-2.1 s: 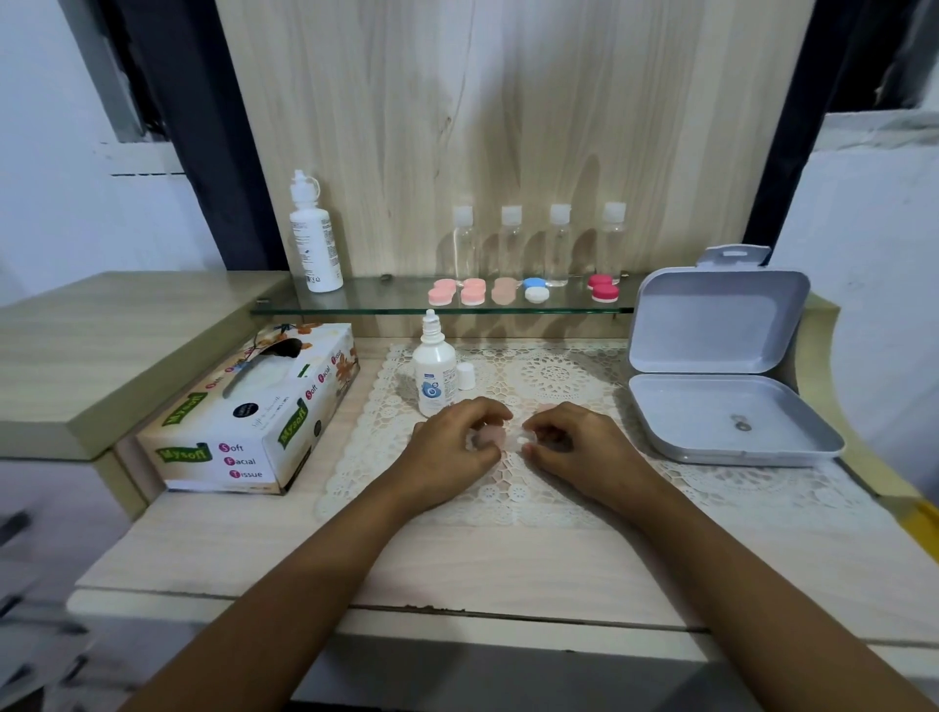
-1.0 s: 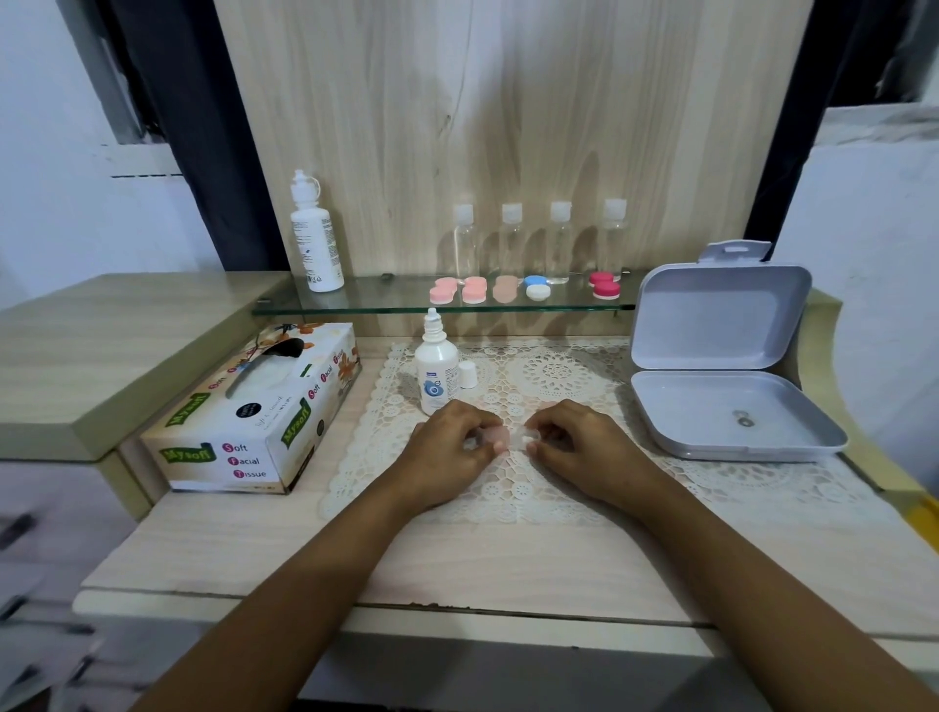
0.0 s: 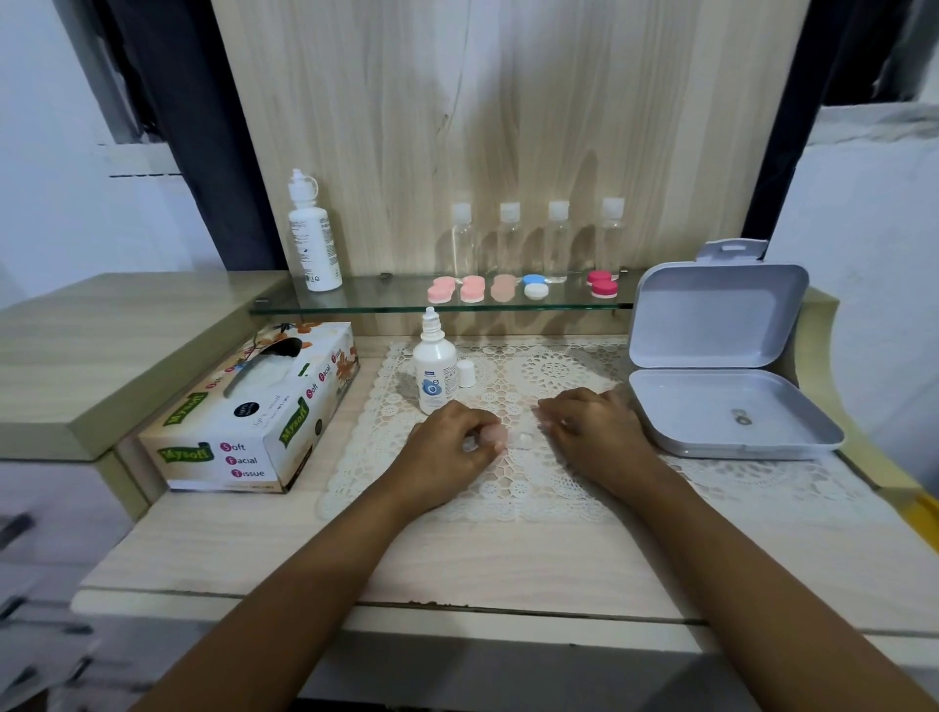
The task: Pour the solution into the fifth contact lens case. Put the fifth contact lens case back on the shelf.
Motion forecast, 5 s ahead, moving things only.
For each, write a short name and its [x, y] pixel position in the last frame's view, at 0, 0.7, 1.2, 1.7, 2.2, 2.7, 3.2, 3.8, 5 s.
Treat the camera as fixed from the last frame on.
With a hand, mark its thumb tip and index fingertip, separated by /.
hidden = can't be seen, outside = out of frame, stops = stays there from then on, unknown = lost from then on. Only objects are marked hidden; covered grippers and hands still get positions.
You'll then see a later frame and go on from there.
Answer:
clear contact lens case with beige caps: [509, 439] [506, 437] [508, 437] [509, 438] [508, 438] [507, 437] [508, 437] [553, 348] [564, 282]
beige lens case cap: [493, 433] [492, 434] [492, 434] [493, 435] [493, 434] [492, 433] [492, 434] [542, 337] [563, 275]
beige lens case cap: [543, 414] [521, 432] [524, 431] [524, 433] [523, 432] [521, 433] [523, 433] [566, 354] [565, 287]
left hand: [503, 438]/[505, 426] [504, 438]/[505, 424] [505, 439]/[503, 423] [507, 439]/[503, 423] [506, 439]/[503, 424] [504, 439]/[503, 423] [504, 440]/[504, 421] [507, 437]/[496, 400] [508, 433]/[499, 396]
right hand: [544, 416]/[532, 406] [520, 436]/[513, 422] [518, 432]/[515, 402] [509, 438]/[521, 421] [512, 437]/[521, 420] [523, 434]/[514, 417] [516, 435]/[516, 421] [559, 354]/[566, 352] [582, 280]/[600, 280]

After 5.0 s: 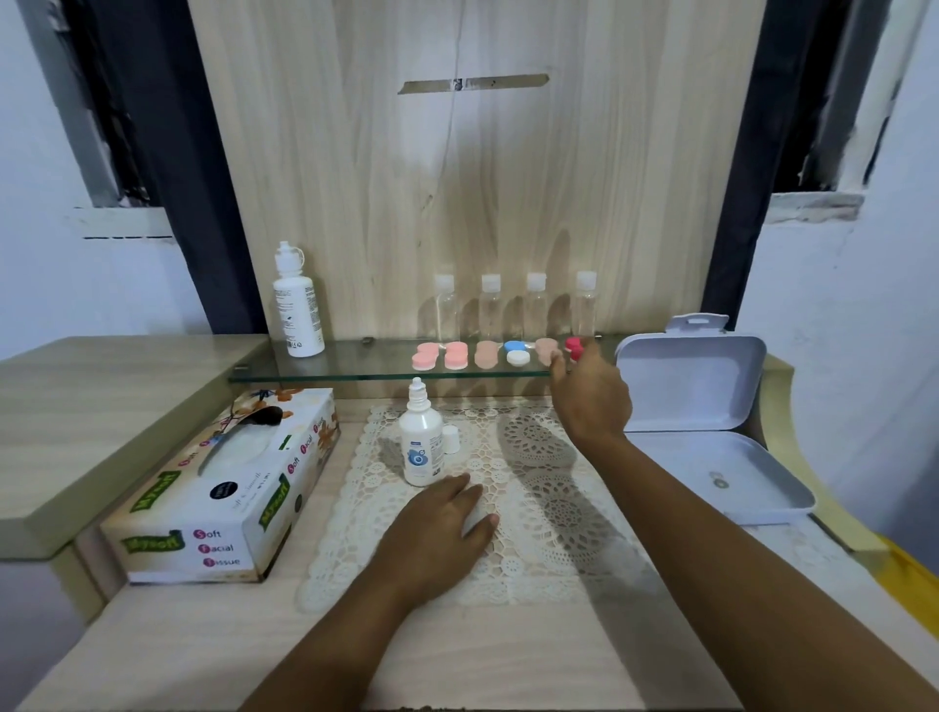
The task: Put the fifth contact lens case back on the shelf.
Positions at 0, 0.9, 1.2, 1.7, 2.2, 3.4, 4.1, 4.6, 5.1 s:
white contact lens case: [575, 351] [580, 355] [531, 393] [499, 494] [493, 512] [503, 512] stops
hot pink lens case cap: [574, 344] [582, 344] [526, 383] [494, 476] [481, 501] [484, 509] stops
hot pink lens case cap: [577, 354] [577, 355] [535, 397] [504, 502] [507, 516] [521, 508] stops
left hand: [496, 504]/[485, 463] [496, 505]/[485, 464] [495, 502]/[486, 464] [481, 493]/[484, 462] [487, 506]/[495, 476] [498, 513]/[488, 466] [489, 517]/[495, 481] [483, 523]/[502, 476] [483, 524]/[494, 490]
right hand: [562, 349]/[578, 348] [576, 356]/[592, 360] [532, 403]/[538, 390] [506, 510]/[510, 502] [504, 517]/[501, 496] stops

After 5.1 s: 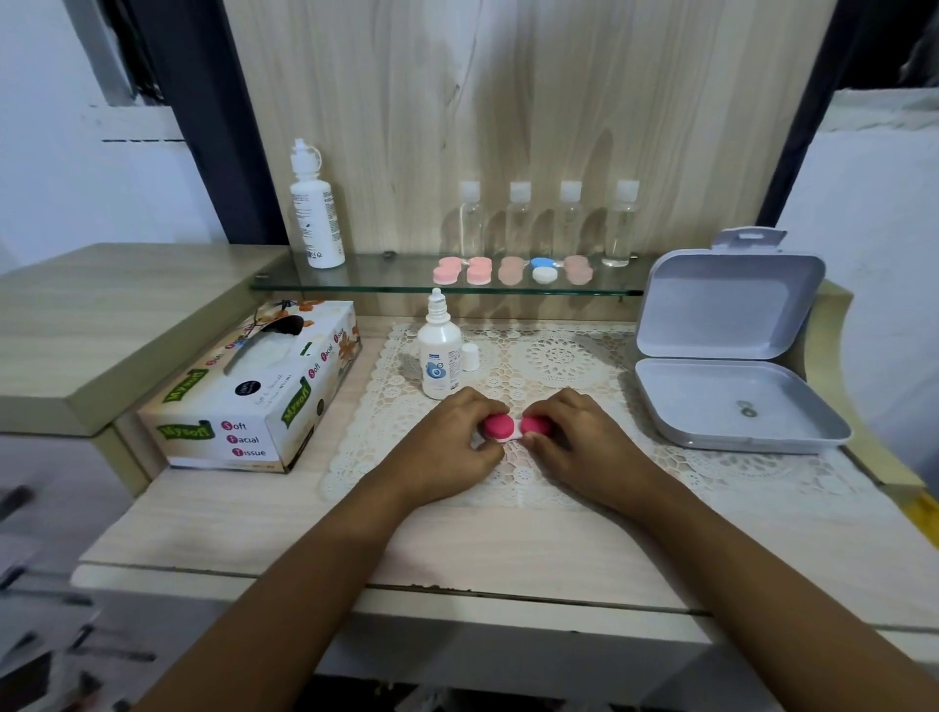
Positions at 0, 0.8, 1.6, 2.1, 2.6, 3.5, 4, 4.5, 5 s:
hot pink lens case cap: [499, 426] [498, 413] [502, 400] stops
hot pink lens case cap: [536, 426] [534, 426] [532, 426] [533, 426] [534, 429] [535, 428] [535, 427] [544, 404] [545, 401]
left hand: [498, 436]/[511, 405] [511, 418]/[492, 406] [489, 390]/[505, 376] [506, 435]/[501, 416] stops
right hand: [519, 433]/[519, 417] [518, 435]/[518, 414] [520, 432]/[518, 412] [516, 438]/[518, 413] [518, 439]/[521, 422] [520, 432]/[521, 395] [522, 438]/[519, 400] [537, 410]/[537, 393] [539, 395]/[543, 375]

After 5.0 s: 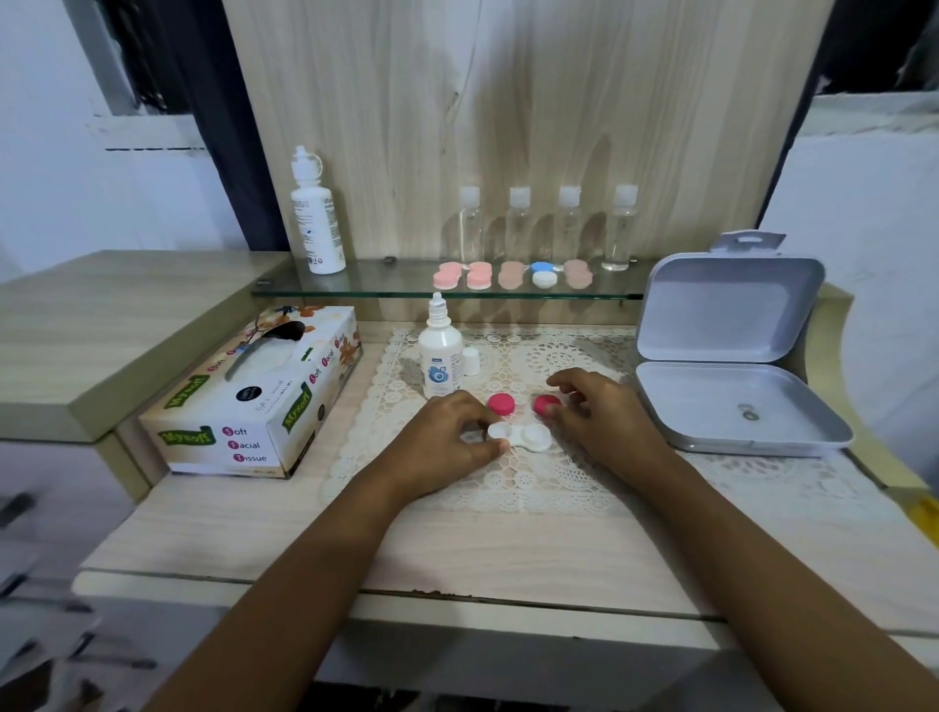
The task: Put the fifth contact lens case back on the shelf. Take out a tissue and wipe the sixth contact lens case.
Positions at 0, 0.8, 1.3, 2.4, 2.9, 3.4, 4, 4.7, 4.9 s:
white contact lens case: [519, 435] [533, 408] [662, 365] [660, 357] [532, 429] [525, 438] stops
left hand: [507, 439]/[505, 417] [509, 432]/[502, 400] [508, 427]/[495, 391] [511, 430]/[499, 396] [477, 421]/[493, 403] [482, 420]/[487, 414] [266, 339]/[276, 333] [270, 351]/[281, 351] [278, 344]/[295, 326]
right hand: [540, 399]/[543, 379] [540, 417]/[542, 397] [672, 379]/[682, 356] [673, 376]/[665, 341] [544, 424]/[540, 403] [537, 437]/[535, 414] [538, 438]/[535, 408] [538, 442]/[535, 415] [538, 442]/[533, 416]

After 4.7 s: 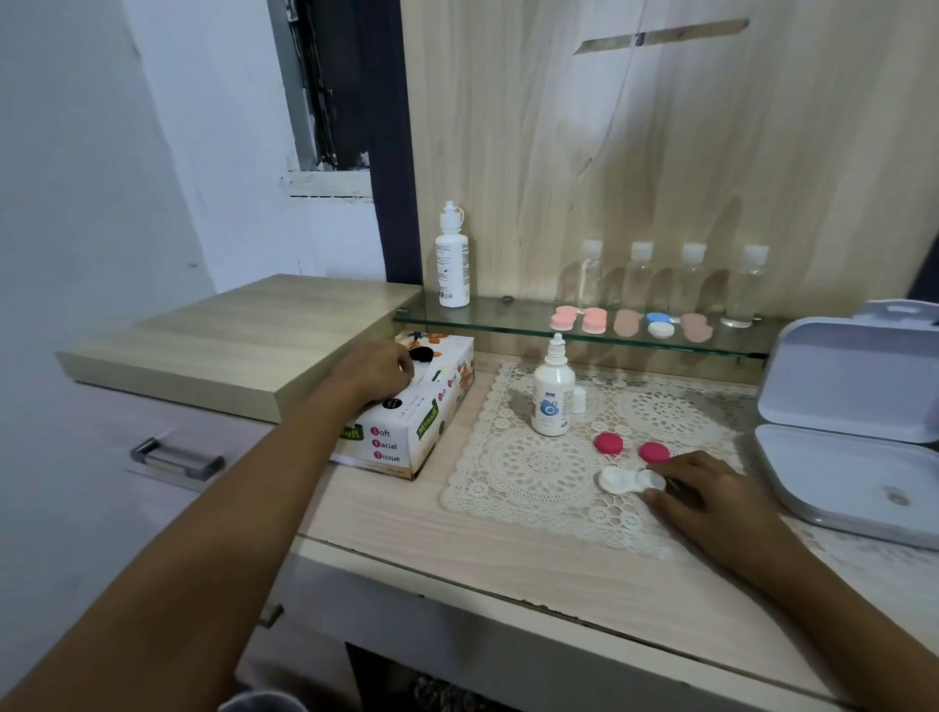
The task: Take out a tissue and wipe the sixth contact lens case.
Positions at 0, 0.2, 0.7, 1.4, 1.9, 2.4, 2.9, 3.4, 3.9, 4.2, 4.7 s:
white tissue: hidden hidden hidden hidden [399, 351] [406, 315] [487, 326] [588, 482] [617, 487] [621, 476] [624, 477]
left hand: [405, 369]/[411, 370] [411, 364]/[424, 350] [407, 362]/[407, 373] [414, 366]/[420, 372] [394, 325]/[403, 327] [393, 250]/[396, 257] [475, 252]/[498, 245] [597, 428]/[613, 423] [623, 482]/[623, 452] [604, 490]/[609, 478] [613, 487]/[609, 486]

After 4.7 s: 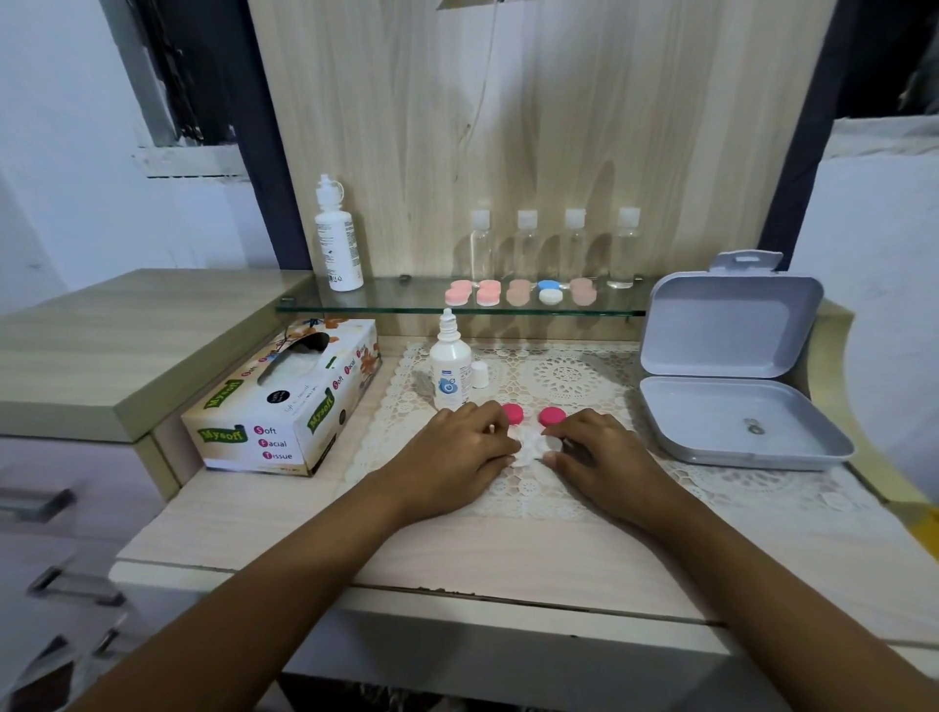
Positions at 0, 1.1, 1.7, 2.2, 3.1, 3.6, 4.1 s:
white tissue: [522, 445] [523, 441] [513, 433] [523, 430] [572, 496] [560, 490] [556, 494]
left hand: [511, 457]/[510, 456] [512, 454]/[502, 458] [505, 438]/[503, 427] [526, 434]/[515, 409] [520, 453]/[520, 438] stops
right hand: [541, 452]/[537, 432] [538, 454]/[539, 434] [536, 454]/[536, 432] [526, 438]/[533, 423] [577, 440]/[572, 435] [543, 442]/[549, 436] [554, 448]/[538, 453]

